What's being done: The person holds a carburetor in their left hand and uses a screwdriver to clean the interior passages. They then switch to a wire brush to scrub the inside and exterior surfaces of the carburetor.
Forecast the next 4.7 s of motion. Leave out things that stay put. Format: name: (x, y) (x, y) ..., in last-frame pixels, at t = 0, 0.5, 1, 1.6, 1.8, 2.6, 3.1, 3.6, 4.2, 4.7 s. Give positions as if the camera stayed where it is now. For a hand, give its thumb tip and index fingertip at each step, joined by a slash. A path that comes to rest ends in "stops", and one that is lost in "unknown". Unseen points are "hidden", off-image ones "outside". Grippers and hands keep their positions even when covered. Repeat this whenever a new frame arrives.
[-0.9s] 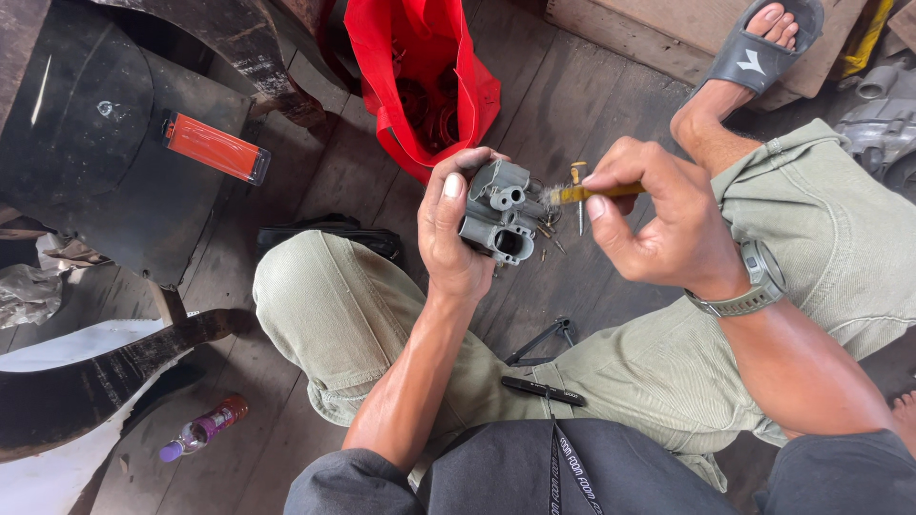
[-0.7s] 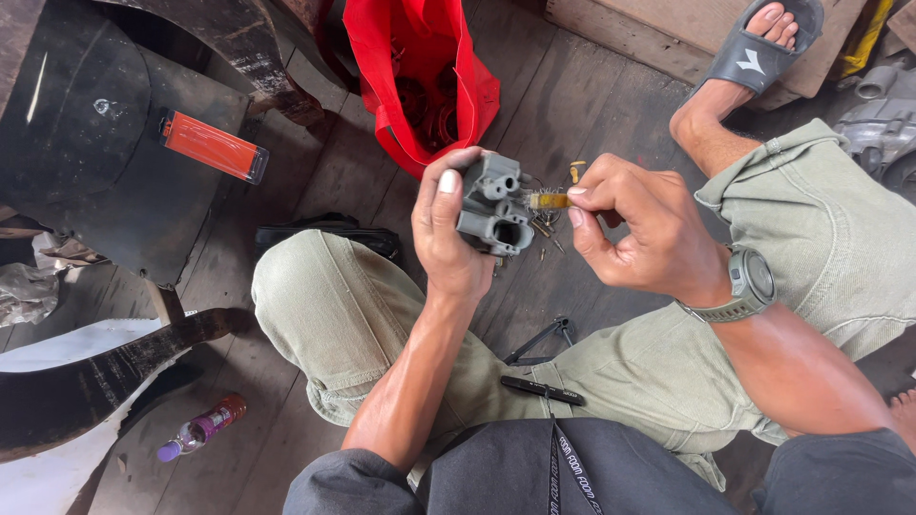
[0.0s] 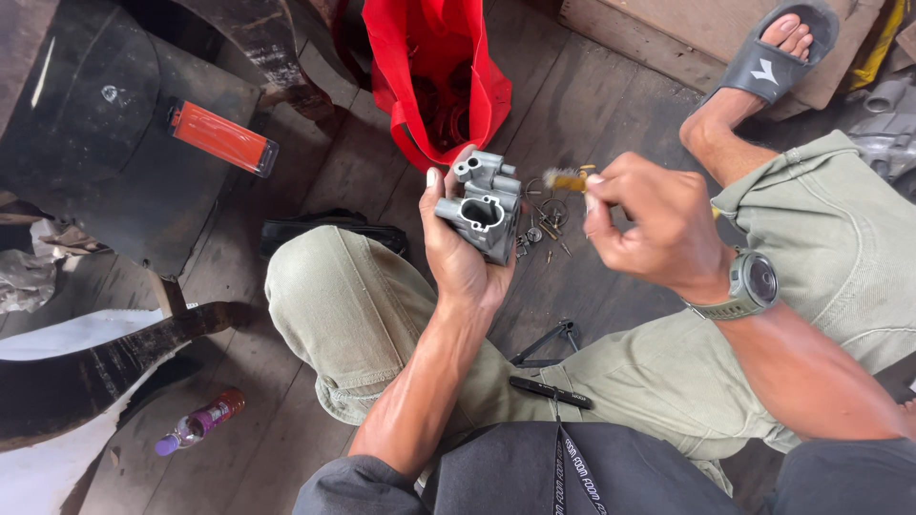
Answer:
gray metal carburetor: (482, 205) (493, 207) (501, 216) (508, 222) (508, 215) (507, 205) (508, 207) (503, 203) stops
yellow-handled wire brush: (575, 182) (572, 183) (556, 218) (599, 162) (557, 202) (550, 205) (550, 207) (541, 232) (534, 251) (531, 252)
left hand: (431, 176)/(473, 148) (426, 174)/(490, 170) (438, 173)/(514, 159) (449, 176)/(530, 167) (448, 175)/(531, 167) (445, 165)/(530, 165) (449, 161)/(527, 170) (445, 163)/(523, 171) stops
right hand: (592, 183)/(594, 196) (585, 181)/(592, 190) (583, 211)/(583, 222) (618, 160)/(623, 176) (577, 206)/(582, 218) (572, 210)/(577, 227) (570, 214)/(577, 229) (559, 223)/(563, 230) (557, 240)/(572, 259) (551, 245)/(570, 263)

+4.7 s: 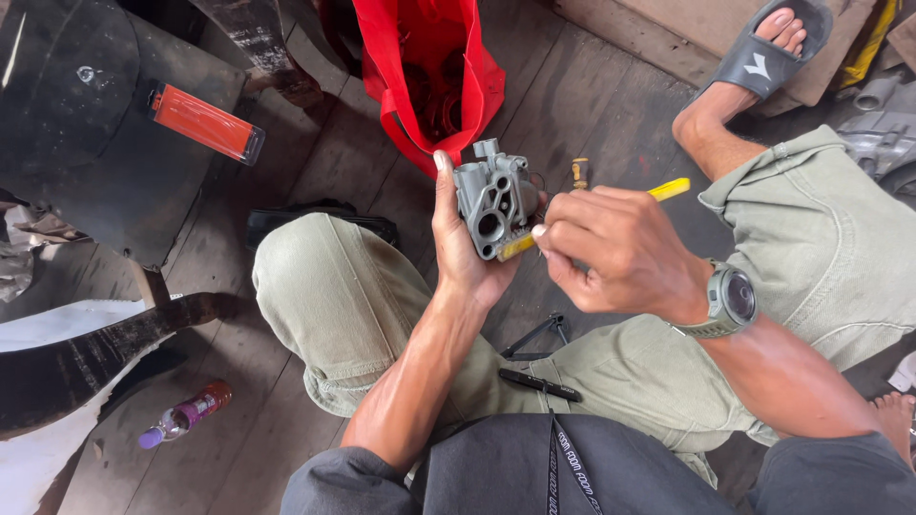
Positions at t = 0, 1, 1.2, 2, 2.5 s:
gray metal carburetor: (492, 197) (486, 193) (487, 193) (458, 198) (426, 206)
yellow-handled wire brush: (524, 243) (561, 199) (546, 220) (569, 161) (530, 203)
left hand: (437, 155)/(515, 164) (425, 153)/(507, 158) (426, 152)/(508, 159) (388, 170)/(477, 160) (358, 182)/(441, 170)
right hand: (545, 236)/(564, 255) (580, 196)/(590, 213) (566, 218)/(572, 230) (580, 168)/(576, 156) (536, 228)/(537, 210)

